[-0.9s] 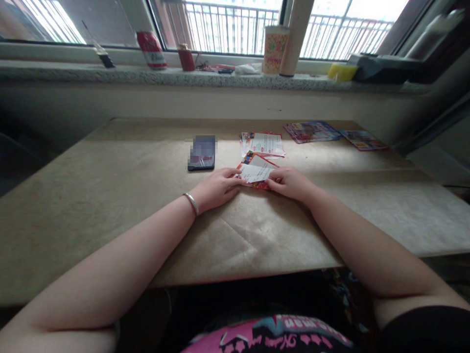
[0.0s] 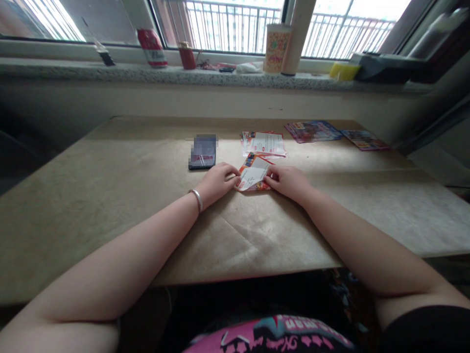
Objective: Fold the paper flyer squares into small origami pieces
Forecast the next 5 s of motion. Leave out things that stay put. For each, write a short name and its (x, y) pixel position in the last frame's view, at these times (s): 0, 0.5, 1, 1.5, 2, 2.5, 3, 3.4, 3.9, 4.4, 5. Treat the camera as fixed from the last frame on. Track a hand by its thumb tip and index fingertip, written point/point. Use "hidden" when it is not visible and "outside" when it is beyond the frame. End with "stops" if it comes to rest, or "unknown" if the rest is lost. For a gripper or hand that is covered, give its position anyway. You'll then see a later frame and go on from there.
red-bordered white paper flyer square: (255, 174) (256, 174) (255, 172) (257, 168) (261, 170) (260, 167) (263, 168) (264, 169) (265, 170) (265, 170) (270, 171)
left hand: (239, 179)/(239, 178) (241, 182)/(238, 160) (238, 177)/(238, 157) (241, 177)/(240, 162) (242, 183)/(243, 180) (243, 187)/(254, 179) (246, 191)/(254, 182) (250, 197)/(262, 187) (249, 193)/(257, 186) stops
right hand: (265, 179)/(268, 181) (267, 176)/(268, 177) (266, 176)/(269, 178) (265, 174)/(268, 176) (267, 172)/(271, 174) (270, 171)/(273, 175) (274, 174)/(276, 177) (263, 179)/(265, 178) (263, 179)/(267, 181) (262, 179)/(266, 179) (268, 179)/(274, 180)

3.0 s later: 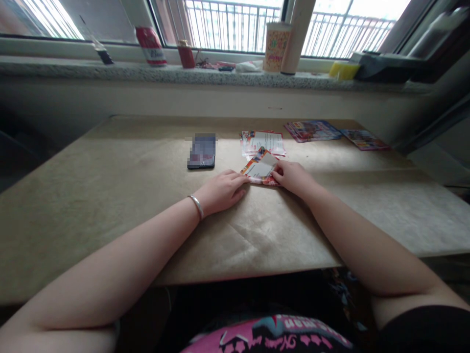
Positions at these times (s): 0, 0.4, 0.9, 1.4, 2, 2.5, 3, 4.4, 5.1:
red-bordered white paper flyer square: (262, 168) (264, 168) (265, 170) (264, 170) (270, 171) (272, 171) (273, 171) (270, 170) (261, 169)
right hand: (273, 174)/(275, 177) (262, 178)/(265, 177) (263, 179)/(267, 181) (262, 178)/(266, 178) (268, 178)/(273, 179) (260, 178)/(265, 180) (262, 177)/(267, 180) (258, 178)/(263, 180) (267, 173)/(266, 171)

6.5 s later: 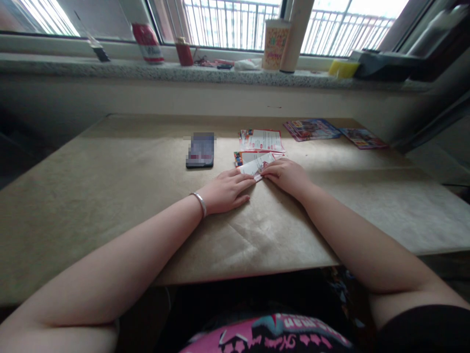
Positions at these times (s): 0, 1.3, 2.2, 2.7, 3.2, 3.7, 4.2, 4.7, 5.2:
left hand: (250, 197)/(257, 183) (247, 195)/(256, 187) (234, 189)/(243, 194) (245, 194)/(250, 190) (247, 193)/(250, 191) (249, 196)/(255, 186) (246, 193)/(254, 188) (247, 189)/(249, 187) (248, 182)/(244, 181)
right hand: (264, 174)/(260, 176) (261, 181)/(258, 183) (261, 181)/(258, 183) (260, 184)/(253, 186) (263, 183)/(256, 186) (276, 173)/(271, 174) (286, 167)/(283, 168) (266, 175)/(261, 175) (252, 181)/(252, 182)

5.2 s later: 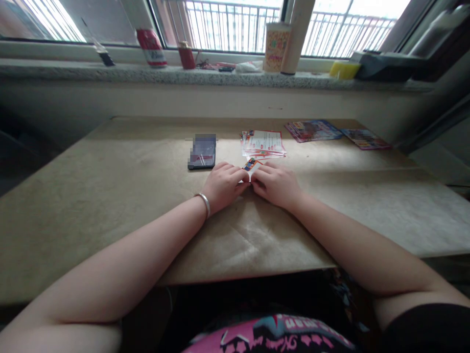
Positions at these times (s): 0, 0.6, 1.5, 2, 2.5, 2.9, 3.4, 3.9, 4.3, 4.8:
red-bordered white paper flyer square: (253, 171) (255, 170) (257, 170) (255, 170) (257, 167) (259, 166) (255, 178) (255, 183) (252, 183) (252, 187)
left hand: (249, 183)/(245, 182) (245, 181)/(241, 183) (246, 180)/(242, 183) (245, 179)/(242, 183) (239, 175)/(236, 180) (235, 173)/(232, 177) (245, 190)/(247, 193) (244, 193)/(250, 182) (244, 190)/(247, 172) (238, 181)/(243, 180)
right hand: (254, 182)/(254, 183) (265, 177)/(264, 180) (270, 175)/(267, 178) (260, 177)/(259, 180) (278, 173)/(275, 173) (286, 166)/(284, 166) (275, 168)/(275, 174) (270, 173)/(265, 166) (262, 186)/(261, 179) (262, 182)/(259, 177)

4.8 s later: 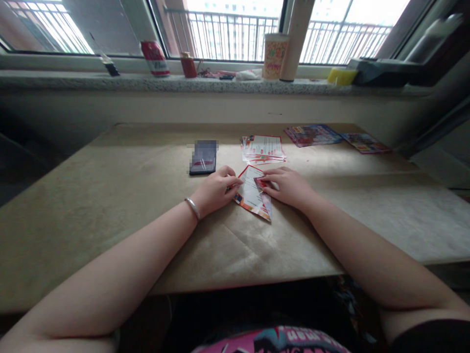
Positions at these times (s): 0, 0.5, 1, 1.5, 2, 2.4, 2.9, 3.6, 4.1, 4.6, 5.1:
red-bordered white paper flyer square: (253, 192) (257, 192) (254, 188) (251, 187) (247, 184) (247, 184) (244, 183) stops
left hand: (238, 187)/(243, 186) (245, 199)/(250, 193) (248, 209)/(256, 194) (247, 200)/(247, 195) (248, 204)/(249, 204) (245, 193)/(245, 194) (238, 188)/(236, 189) (235, 184)/(235, 186) (238, 185)/(237, 187) (235, 181)/(234, 185) (237, 183)/(239, 180)
right hand: (262, 188)/(259, 182) (264, 184)/(265, 182) (263, 187)/(262, 179) (264, 192)/(253, 182) (264, 191)/(257, 187) (261, 199)/(255, 194) (261, 193)/(253, 188) (259, 190)/(251, 189) (263, 185)/(255, 184) (264, 185)/(259, 186) (264, 186)/(258, 187)

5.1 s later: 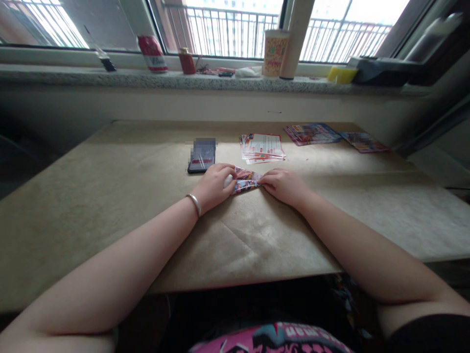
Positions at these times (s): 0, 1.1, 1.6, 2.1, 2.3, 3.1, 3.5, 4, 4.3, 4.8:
left hand: (236, 181)/(238, 178) (246, 189)/(253, 183) (248, 192)/(251, 183) (250, 193)/(258, 182) (249, 193)/(259, 182) (249, 193)/(258, 181) (249, 193)/(258, 182) (249, 194)/(258, 182) (249, 193)/(258, 182) (251, 197)/(260, 187)
right hand: (263, 185)/(258, 186) (269, 182)/(263, 184) (276, 181)/(271, 183) (280, 183)/(273, 183) (275, 181)/(269, 181) (279, 182)/(275, 184) (283, 182)/(279, 184) (278, 180)/(271, 183) (268, 185)/(262, 188) (264, 187)/(265, 191)

